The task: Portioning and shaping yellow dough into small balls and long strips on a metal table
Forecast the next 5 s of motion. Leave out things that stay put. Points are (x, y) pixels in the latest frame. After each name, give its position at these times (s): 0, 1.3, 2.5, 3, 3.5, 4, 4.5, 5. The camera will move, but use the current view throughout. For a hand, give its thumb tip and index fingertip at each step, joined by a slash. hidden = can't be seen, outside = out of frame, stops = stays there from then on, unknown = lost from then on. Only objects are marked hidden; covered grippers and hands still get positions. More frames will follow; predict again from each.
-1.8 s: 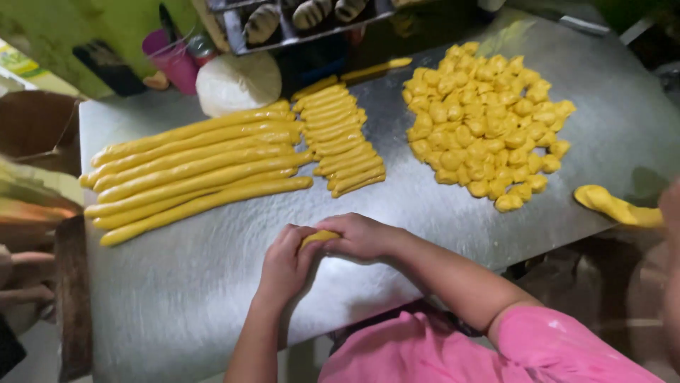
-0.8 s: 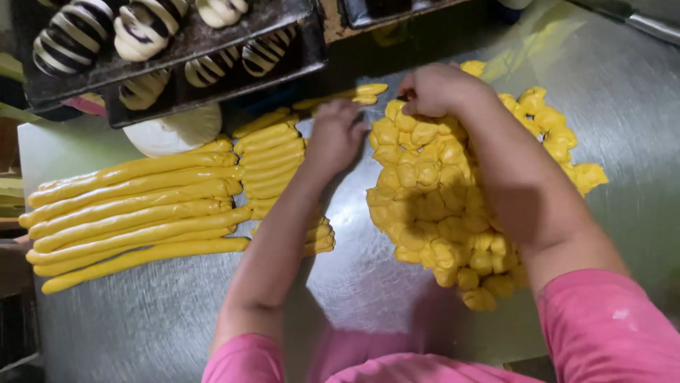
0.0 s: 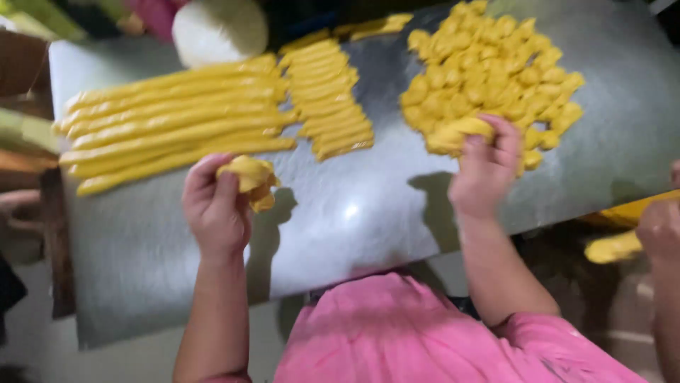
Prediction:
small yellow dough lump: hidden (291, 237) (232, 204) stops
small yellow dough lump: hidden (312, 208) (276, 185) stops
small yellow dough lump: hidden hidden (368, 95) (284, 156) stops
small yellow dough lump: hidden hidden hidden (275, 238) (273, 159) (264, 170) stops
small yellow dough lump: hidden hidden hidden (274, 265) (257, 204) (255, 211) stops
left hand: (229, 171)/(224, 160) (298, 265)/(271, 217) (372, 76)/(372, 72) (262, 270)/(230, 218) (267, 243)/(261, 222) (420, 160)/(414, 140) (444, 67)/(445, 56) (376, 211)/(377, 207)
right hand: (474, 131)/(489, 120) (285, 237)/(288, 231) (613, 55)/(632, 50) (243, 268)/(239, 258) (289, 212)/(279, 198) (421, 65)/(422, 64) (586, 85)/(580, 88) (399, 178)/(392, 162)

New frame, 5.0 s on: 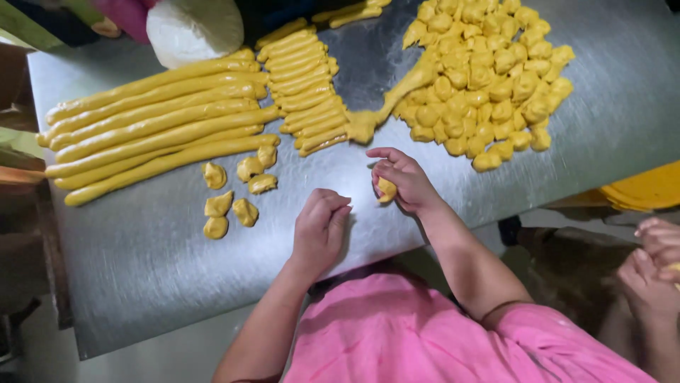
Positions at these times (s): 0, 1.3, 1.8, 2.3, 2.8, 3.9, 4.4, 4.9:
yellow dough piece: hidden hidden hidden hidden (412, 177) (374, 179) stops
small yellow dough lump: hidden hidden hidden hidden (328, 173) (317, 210) (184, 240) (179, 223)
left hand: (347, 205)/(349, 201) (364, 39)/(369, 38) (271, 88)/(272, 74) (323, 157)/(324, 145) (326, 170)/(325, 165) (332, 223)/(329, 226) (180, 247)/(168, 239) (201, 221)/(168, 174)
right hand: (377, 169)/(370, 153) (446, 54)/(439, 37) (560, 141)/(557, 147) (350, 192)/(356, 172) (433, 222)/(429, 184) (476, 27)/(473, 28) (646, 1)/outside unknown

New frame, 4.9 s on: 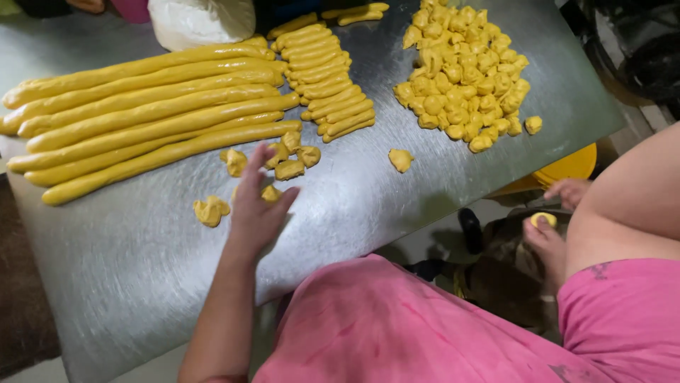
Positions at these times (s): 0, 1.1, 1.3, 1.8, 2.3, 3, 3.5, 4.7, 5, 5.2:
yellow dough piece: hidden hidden hidden hidden hidden hidden hidden (277, 273) (237, 274) (212, 274)
yellow dough piece: (399, 160) (365, 188) (361, 180) (353, 178) (346, 176) stops
left hand: (295, 190)/(260, 142) (395, 195)/(373, 161) (394, 173)/(384, 158) (420, 140)/(414, 124) (428, 98)/(416, 88) (342, 151)/(318, 132) (286, 233)/(258, 207) (267, 261)/(268, 253) (222, 273)/(198, 260) (226, 259)/(179, 251)

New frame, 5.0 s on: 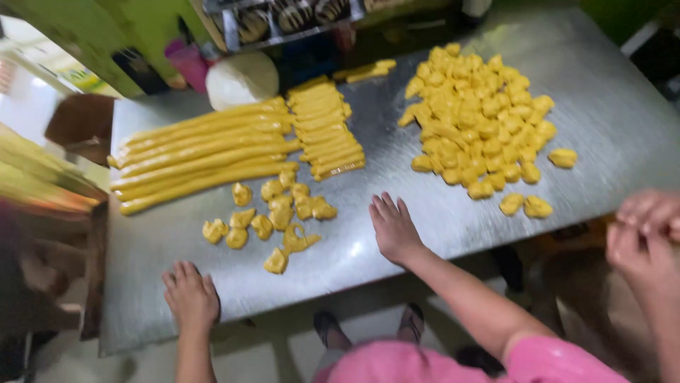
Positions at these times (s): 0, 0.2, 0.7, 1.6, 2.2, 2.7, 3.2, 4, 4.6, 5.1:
yellow dough piece: (214, 279) (199, 277) hidden hidden hidden (213, 289) (206, 303) (184, 276) (255, 253) (368, 155)
yellow dough piece: hidden hidden hidden hidden hidden (370, 244) (382, 251) (393, 211) (333, 273) (377, 150)
left hand: (204, 277)/(189, 264) (211, 267)/(178, 254) (216, 243)/(201, 250) (209, 248)/(191, 255) (213, 248)/(182, 233) (218, 292)/(200, 273) (226, 303)/(209, 285) (189, 246)/(153, 239) (247, 264)/(259, 271) (367, 169)/(363, 128)
right hand: (376, 225)/(370, 207) (357, 227)/(369, 196) (341, 225)/(357, 189) (339, 209)/(357, 203) (359, 224)/(370, 198) (361, 245)/(369, 222) (370, 261)/(373, 240) (361, 191)/(390, 168) (335, 273)/(342, 263) (383, 136)/(385, 133)

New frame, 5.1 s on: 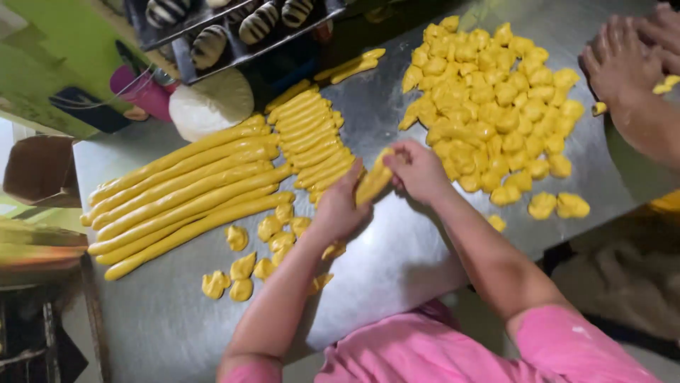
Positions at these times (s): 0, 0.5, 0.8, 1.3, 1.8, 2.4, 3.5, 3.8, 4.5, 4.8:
yellow dough piece: (367, 186) (354, 81) stops
yellow dough piece: (377, 179) (356, 87) (356, 93) stops
yellow dough piece: (240, 289) (240, 289) (240, 289) (237, 290) (223, 345) (237, 349) (211, 337) (239, 351) (201, 336) (216, 371)
yellow dough piece: (329, 252) (329, 252) (329, 252) (324, 253) (404, 256) (399, 270) (406, 231) (414, 276) (401, 245) (407, 271)
left hand: (370, 211)/(357, 160) (339, 98)/(338, 85) (293, 224)/(282, 206) (244, 305)/(236, 290) (222, 361)/(216, 360) (220, 308)/(217, 323) (214, 314)/(173, 303) (239, 353)/(215, 339) (212, 317)/(164, 310) (230, 382)/(217, 372)
right hand: (382, 165)/(383, 159) (365, 76)/(376, 62) (348, 226)/(346, 222) (322, 266)/(330, 256) (394, 257)/(400, 240) (348, 230)/(373, 236) (373, 225)/(381, 192) (404, 289)/(396, 262) (359, 242)/(375, 210) (370, 290)/(381, 272)

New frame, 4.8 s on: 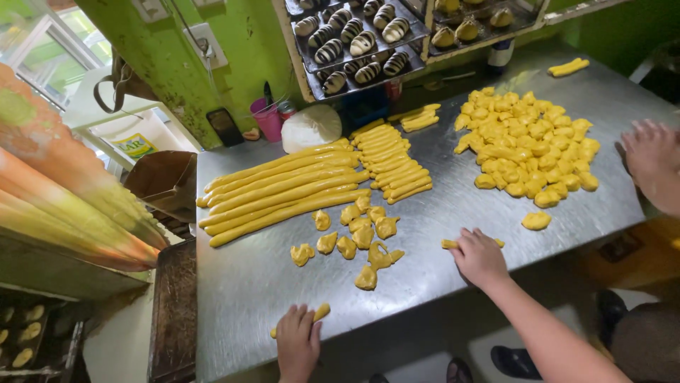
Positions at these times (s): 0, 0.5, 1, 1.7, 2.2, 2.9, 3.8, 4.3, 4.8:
yellow dough piece: (301, 321) (416, 239) (431, 120) (426, 128) stops
yellow dough piece: (473, 244) (425, 241) (435, 125) (430, 132) stops
yellow dough piece: (365, 279) (365, 279) (367, 273) (369, 264) (319, 281) (320, 283) (305, 268) (308, 276) (335, 270)
yellow dough piece: (386, 227) (386, 227) (382, 225) (377, 222) (457, 235) (462, 227) (457, 199) (462, 219) (460, 230)
left hand: (322, 319)/(312, 307) (411, 233)/(415, 230) (430, 130)/(425, 111) (382, 274)/(371, 257) (333, 274)/(314, 280) (312, 246)/(308, 263) (313, 239)/(287, 223) (315, 264)/(285, 250) (342, 272)/(337, 273)
right hand: (446, 249)/(454, 237) (421, 239)/(428, 224) (444, 112)/(451, 107) (382, 227)/(381, 215) (441, 227)/(440, 206) (421, 211)/(438, 217) (434, 187)/(444, 161) (443, 214)/(440, 196) (454, 235)/(461, 226)

